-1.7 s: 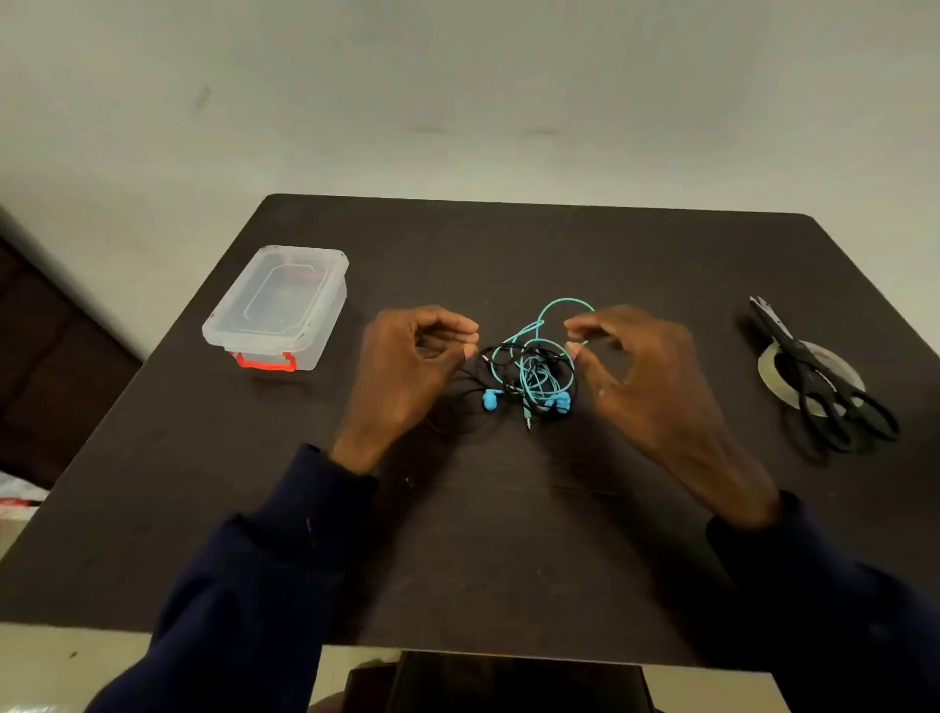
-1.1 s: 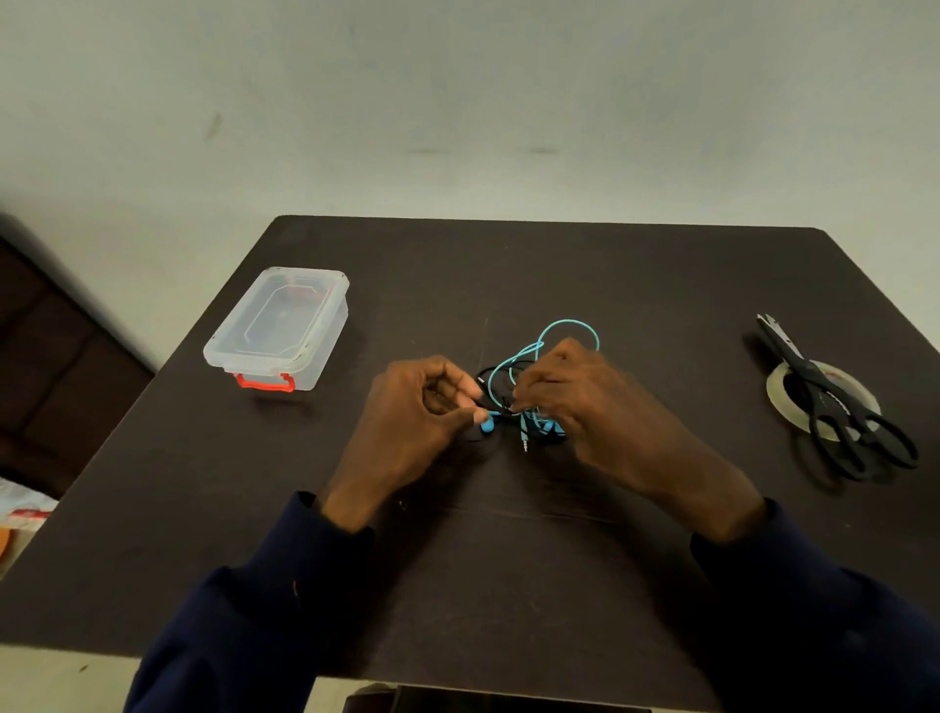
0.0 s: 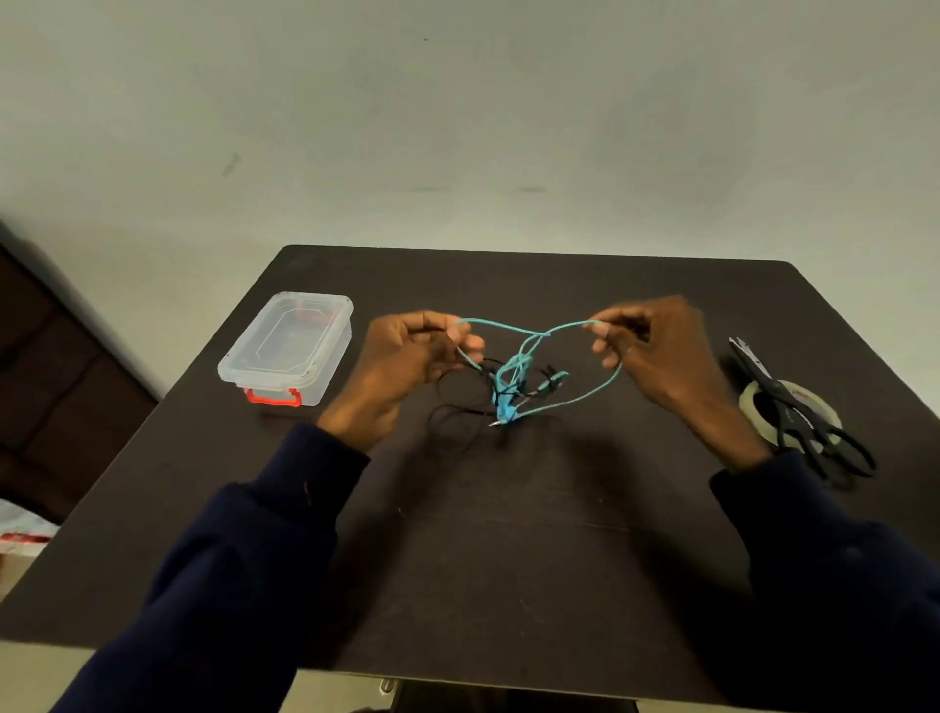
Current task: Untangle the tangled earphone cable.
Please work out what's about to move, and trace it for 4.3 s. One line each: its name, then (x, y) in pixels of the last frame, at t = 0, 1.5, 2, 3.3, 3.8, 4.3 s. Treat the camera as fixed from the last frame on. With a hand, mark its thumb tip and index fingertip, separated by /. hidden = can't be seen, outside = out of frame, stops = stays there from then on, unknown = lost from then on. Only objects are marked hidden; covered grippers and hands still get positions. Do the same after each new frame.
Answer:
light blue earphones: (514, 376) (458, 400) (449, 407) (484, 428) (506, 416) (494, 398)
black earphones: (492, 394) (425, 447) (411, 445) (437, 455) (464, 464) (456, 452)
left hand: (463, 331)/(468, 332) (408, 329)/(409, 294) (391, 261)/(406, 276) (400, 275)/(424, 275) (404, 336)/(441, 351) (466, 360)/(469, 364)
right hand: (598, 322)/(588, 325) (508, 279)/(504, 263) (466, 276)/(437, 282) (469, 412)/(475, 392) (482, 402)/(485, 391) (464, 423)/(478, 379)

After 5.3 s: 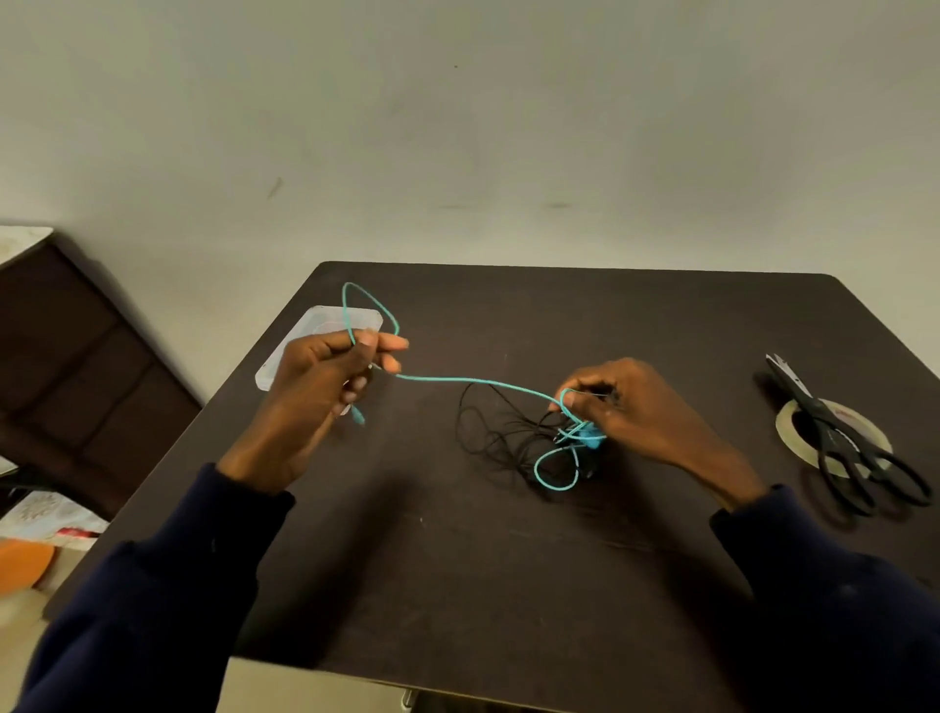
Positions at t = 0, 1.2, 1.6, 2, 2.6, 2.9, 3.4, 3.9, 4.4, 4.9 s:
light blue earphones: (566, 419) (552, 425) (485, 445) (460, 412) (425, 477) (433, 421) (447, 427) (513, 447) (512, 443) (522, 432)
black earphones: (514, 438) (484, 462) (484, 462) (436, 443) (423, 485) (428, 463) (537, 468) (559, 472) (556, 469) (508, 467)
left hand: (371, 334)/(400, 346) (477, 456)/(489, 411) (460, 428)/(460, 416) (430, 412)/(437, 416) (454, 415)/(456, 409) (419, 415)/(424, 427) (351, 429)/(360, 436) (450, 467)/(468, 429) (485, 453)/(487, 452) (486, 446)/(480, 443)
right hand: (563, 397)/(553, 408) (551, 389)/(553, 373) (500, 422)/(484, 382) (467, 444)/(459, 424) (453, 412)/(452, 408) (465, 457)/(476, 435) (542, 429)/(529, 414) (536, 468)/(516, 419) (541, 465)/(522, 422) (482, 447)/(483, 436)

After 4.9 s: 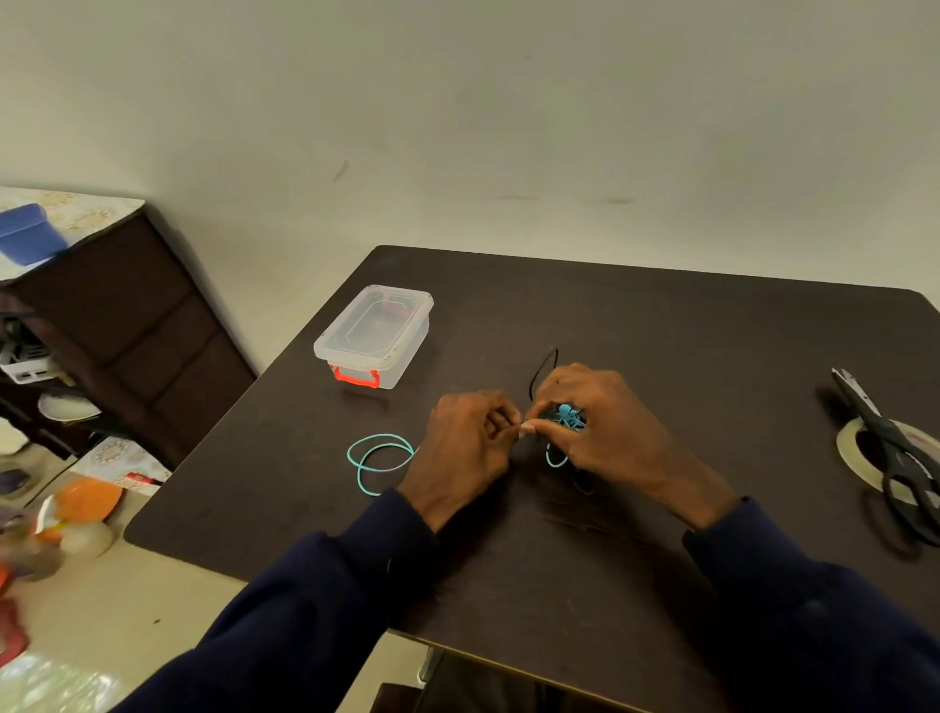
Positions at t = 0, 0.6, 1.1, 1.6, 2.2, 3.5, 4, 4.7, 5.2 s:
light blue earphones: (564, 419) (539, 418) (521, 416) (533, 427) (539, 401) (522, 424) (517, 427) (509, 424) (520, 422)
black earphones: (564, 423) (572, 427) (594, 434) (586, 417) (595, 420) (572, 442) (559, 442) (560, 435) (550, 433)
left hand: (526, 430)/(520, 426) (470, 409)/(476, 411) (392, 420)/(404, 422) (526, 445)/(508, 353) (509, 408)/(510, 408) (502, 404)/(516, 385) (503, 382)/(509, 388) (449, 378)/(446, 386) (496, 398)/(499, 388)
right hand: (523, 430)/(524, 419) (545, 428)/(544, 415) (582, 435)/(561, 399) (562, 428)/(552, 406) (572, 444)/(570, 406) (545, 413)/(544, 403) (551, 407)/(547, 395) (581, 400)/(568, 400) (571, 400)/(563, 395)

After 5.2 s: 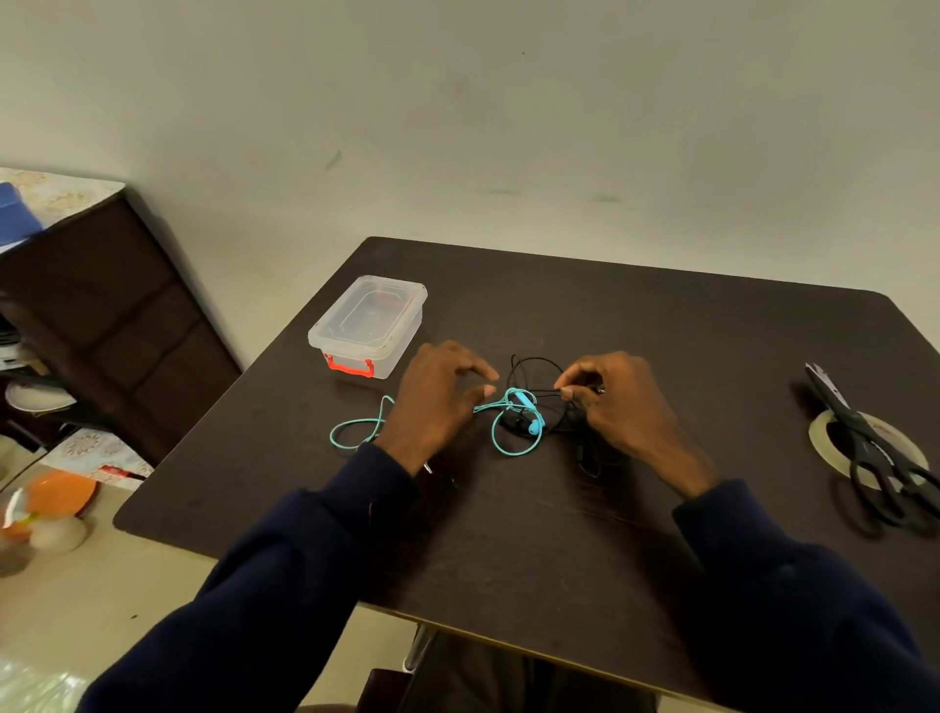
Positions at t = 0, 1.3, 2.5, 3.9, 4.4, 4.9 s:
light blue earphones: (514, 412) (521, 395) (522, 403) (488, 409) (480, 407) (500, 426)
black earphones: (555, 415) (562, 423) (566, 432) (531, 412) (574, 402) (569, 409)
left hand: (491, 388)/(494, 378) (500, 377)/(499, 368) (515, 402)/(513, 393) (467, 402)/(475, 392) (413, 394)/(418, 388) (445, 404)/(472, 374)
right hand: (564, 390)/(556, 386) (542, 381)/(536, 368) (528, 393)/(544, 388) (504, 427)/(494, 395) (552, 408)/(532, 395) (544, 399)/(534, 397)

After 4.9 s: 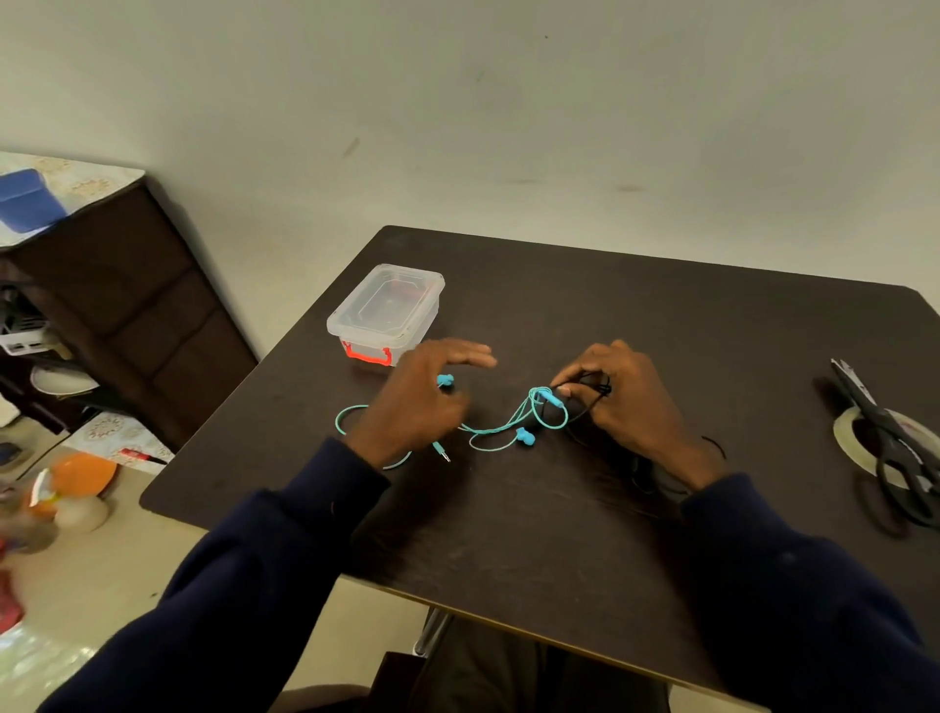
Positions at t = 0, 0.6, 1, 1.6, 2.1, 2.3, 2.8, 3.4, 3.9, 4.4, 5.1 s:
light blue earphones: (517, 416) (521, 400) (512, 389) (514, 393) (522, 398) (528, 399) (521, 400) (510, 406) (509, 409) (523, 409) (528, 400)
black earphones: (587, 400) (588, 396) (603, 420) (593, 435) (587, 437) (586, 438) (575, 431) (596, 429) stops
left hand: (463, 393)/(490, 363) (522, 380)/(525, 365) (514, 360)/(518, 350) (522, 362)/(523, 356) (527, 372)/(526, 366) (532, 376)/(528, 366) (529, 379)/(519, 370) (508, 378)/(520, 385) (520, 373)/(528, 384) (531, 388)/(530, 381) (521, 391)/(523, 384)
right hand: (561, 390)/(552, 387) (555, 377)/(552, 375) (580, 382)/(561, 386) (568, 414)/(546, 350) (536, 392)/(536, 362) (530, 390)/(535, 360) (547, 380)/(546, 369) (569, 357)/(557, 362) (551, 370)/(553, 360) (546, 376)/(544, 370) (551, 380)/(556, 376)

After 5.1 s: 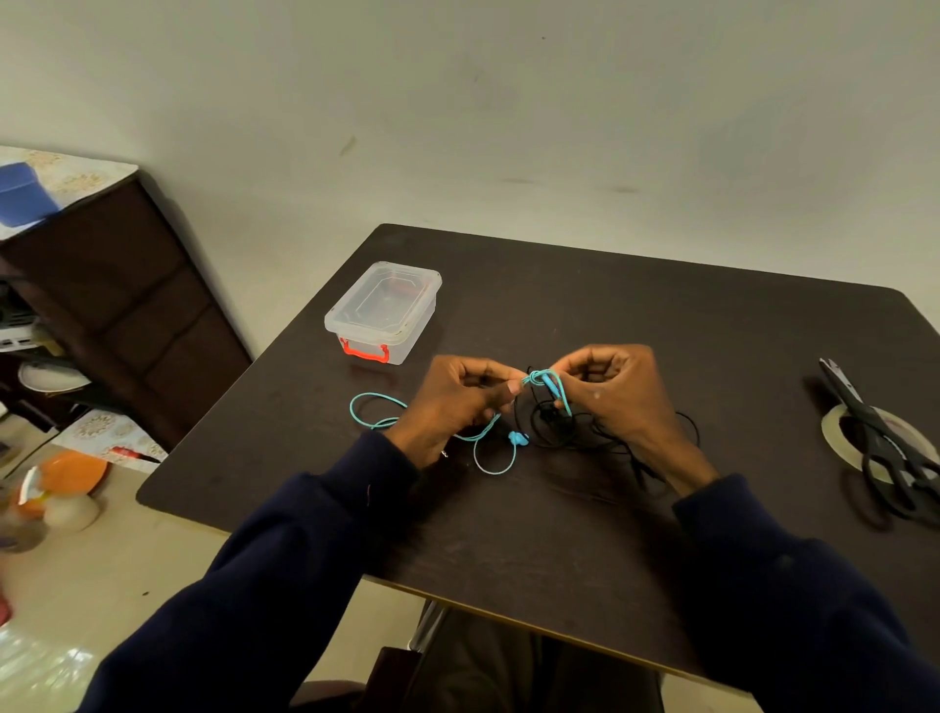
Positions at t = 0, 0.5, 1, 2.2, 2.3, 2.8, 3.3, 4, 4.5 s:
light blue earphones: (526, 397) (529, 406) (524, 411) (517, 398) (514, 395) (509, 397) (507, 395) (507, 390) (485, 401)
black earphones: (587, 429) (591, 431) (589, 436) (569, 430) (565, 425) (572, 430) (583, 433) (582, 425) (590, 424)
left hand: (518, 388)/(521, 381) (530, 381)/(528, 370) (528, 381)/(525, 377) (508, 360)/(511, 377) (503, 361)/(511, 374) (505, 367)/(522, 366) (497, 324)/(497, 353) (496, 329)/(503, 355) (485, 324)/(474, 354)
right hand: (548, 378)/(553, 374) (544, 378)/(544, 371) (534, 378)/(540, 374) (533, 371)/(528, 364) (542, 365)/(537, 364) (532, 381)/(543, 382) (547, 384)/(545, 374) (555, 373)/(552, 369) (568, 371)/(565, 367)

